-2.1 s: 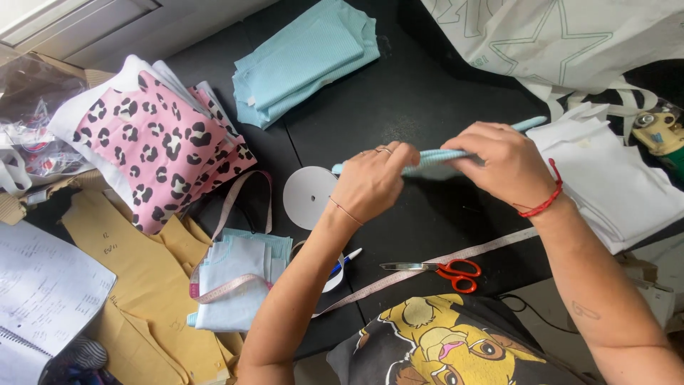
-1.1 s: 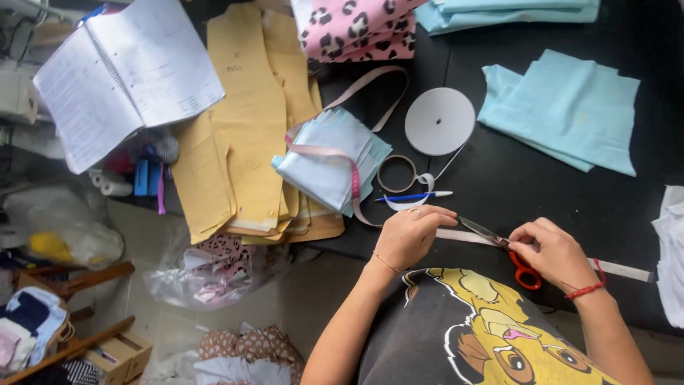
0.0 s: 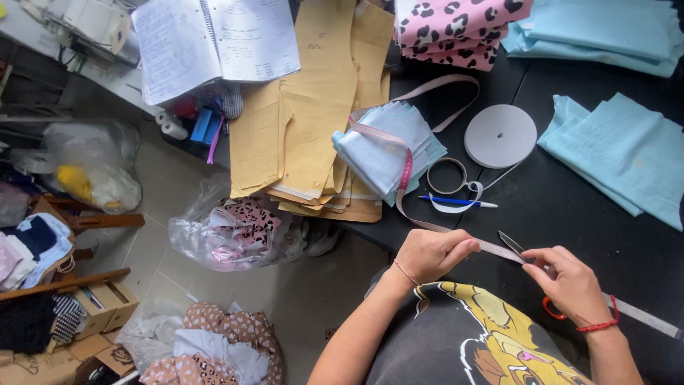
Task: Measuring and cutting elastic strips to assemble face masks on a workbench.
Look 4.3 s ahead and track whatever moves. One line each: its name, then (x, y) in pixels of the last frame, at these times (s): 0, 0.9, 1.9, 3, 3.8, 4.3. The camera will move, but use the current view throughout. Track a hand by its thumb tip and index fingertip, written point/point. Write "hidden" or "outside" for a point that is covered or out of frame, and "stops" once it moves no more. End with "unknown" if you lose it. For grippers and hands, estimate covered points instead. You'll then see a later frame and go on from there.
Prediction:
pink measuring tape: (460, 237) (424, 237) stops
cardboard spool of white elastic: hidden (135, 41) (135, 41) (135, 41) (130, 44) (135, 55)
left hand: (473, 244)/(472, 248) (329, 279)/(347, 281) (176, 323)/(198, 319) outside/(23, 267) outside/(9, 95) (113, 70)/(120, 55)
right hand: (526, 269)/(522, 259) (409, 254)/(400, 246) (225, 286)/(230, 284) (71, 139)/(83, 126) (121, 46)/(124, 47) (120, 68)/(121, 70)

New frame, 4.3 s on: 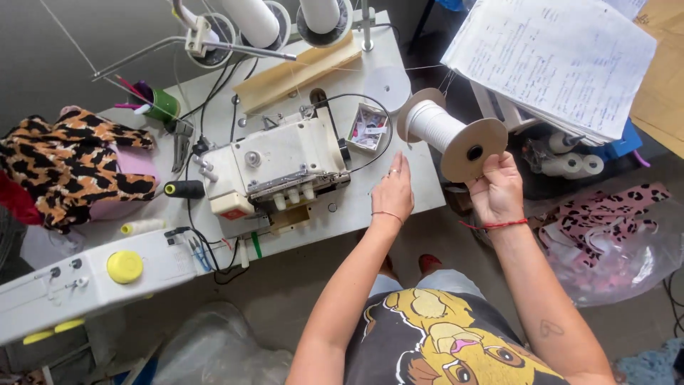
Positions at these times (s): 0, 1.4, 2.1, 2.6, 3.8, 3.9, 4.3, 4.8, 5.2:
cardboard spool of white elastic: (453, 137) (677, 358) outside outside outside outside outside stops
left hand: (406, 189)/(407, 163) outside outside outside outside outside outside outside outside
right hand: (493, 152)/(492, 154) outside outside outside outside outside outside outside outside

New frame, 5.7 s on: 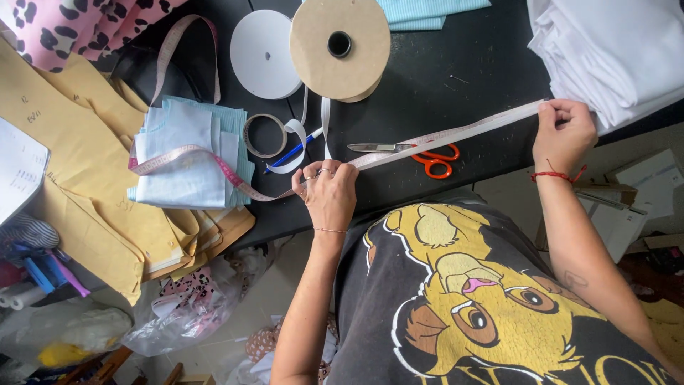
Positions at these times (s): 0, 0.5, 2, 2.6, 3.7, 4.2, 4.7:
light blue striped fabric, wide folded piece: (433, 9) (433, 9) (433, 9) (433, 9) outside outside outside
red-handled scissors: (411, 151) (411, 151) (422, 170) (436, 160) (440, 149) stops
cut white elastic strip: hidden hidden (448, 124) (448, 124) (468, 51) outside outside
left hand: (350, 167)/(348, 178) (347, 170)/(349, 175) (382, 134)/(377, 132) (348, 156)/(340, 150) outside outside outside
right hand: (548, 105)/(549, 107) (547, 105)/(549, 106) (436, 196)/(420, 192) (441, 193)/(443, 166) (465, 100)/(468, 93) outside outside

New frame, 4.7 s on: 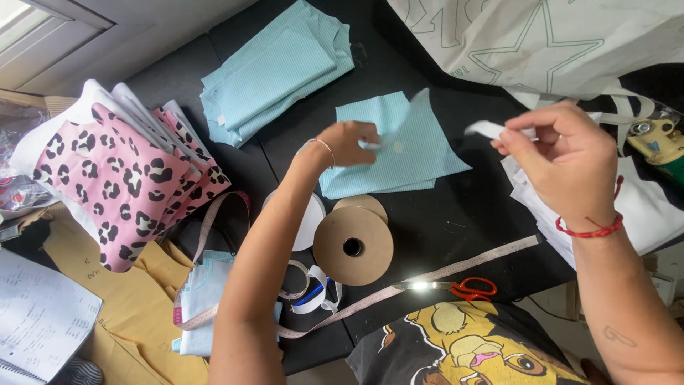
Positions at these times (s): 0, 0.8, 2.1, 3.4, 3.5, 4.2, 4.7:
light blue striped fabric, wide folded piece: (401, 144) (395, 138) (277, 284) stops
flat roll of white elastic: (299, 221) (299, 221) (299, 221) (291, 213) (291, 214) (296, 226) (298, 245)
left hand: (365, 155)/(367, 146) (381, 143)/(383, 106) (275, 147)/(280, 118) (286, 278)/(269, 274) (305, 274)/(296, 272) (318, 200)/(328, 192) (279, 304)/(283, 307)
right hand: (500, 132)/(507, 129) (447, 153)/(452, 127) (478, 202)/(470, 190) (474, 304)/(466, 287) (471, 304)/(462, 287) (480, 313)/(471, 301) (490, 309)/(480, 297)

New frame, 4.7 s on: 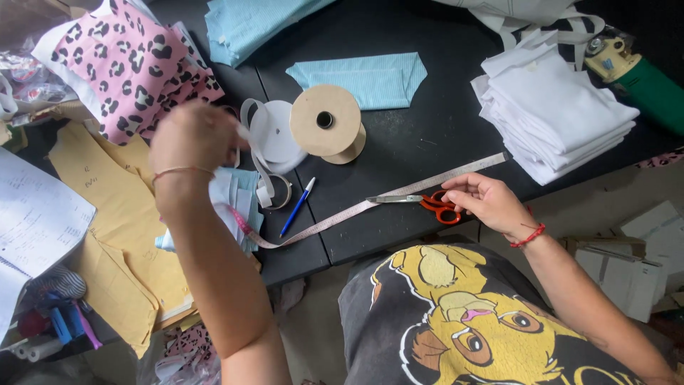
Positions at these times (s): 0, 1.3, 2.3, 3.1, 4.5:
pink measuring tape: (331, 220) (331, 220) (347, 214) (357, 207) (359, 208)
left hand: (249, 136)/(253, 144) (424, 211)/(403, 187) (376, 219)/(367, 205) (365, 211)/(356, 212) (366, 215)/(359, 217)
right hand: (450, 195)/(442, 189) (428, 194)/(429, 181) (481, 184)/(484, 173) (503, 156)/(505, 151) (506, 149)/(499, 146)

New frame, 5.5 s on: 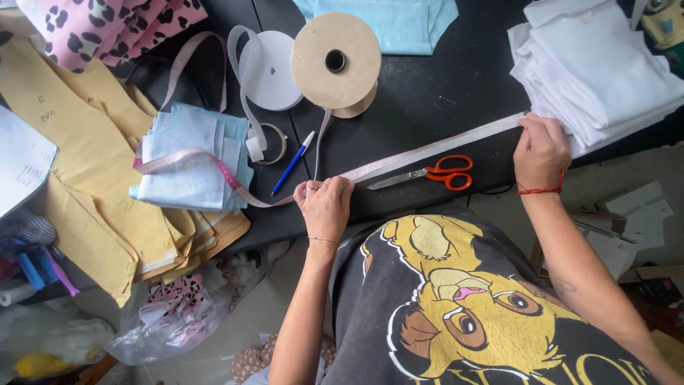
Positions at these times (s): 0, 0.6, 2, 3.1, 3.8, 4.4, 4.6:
light blue striped fabric, narrow folded piece: (390, 24) (390, 24) (390, 24) (390, 24) (383, 3) outside outside
red-handled scissors: (427, 172) (427, 172) (429, 198) (421, 170) stops
pink measuring tape: (347, 176) (345, 176) (316, 178) stops
cut white elastic strip: hidden hidden (442, 127) (424, 126) (451, 114) (472, 29) outside
left hand: (352, 184)/(345, 190) (343, 184)/(343, 188) (366, 162)/(359, 158) (276, 142)/(270, 144) (335, 10)/outside (343, 45)/(353, 42) (356, 39)/(349, 58)
right hand: (532, 124)/(519, 120) (537, 129)/(519, 123) (445, 221)/(436, 221) (441, 178)/(430, 162) (398, 128)/(405, 109) (461, 25)/(461, 32) outside

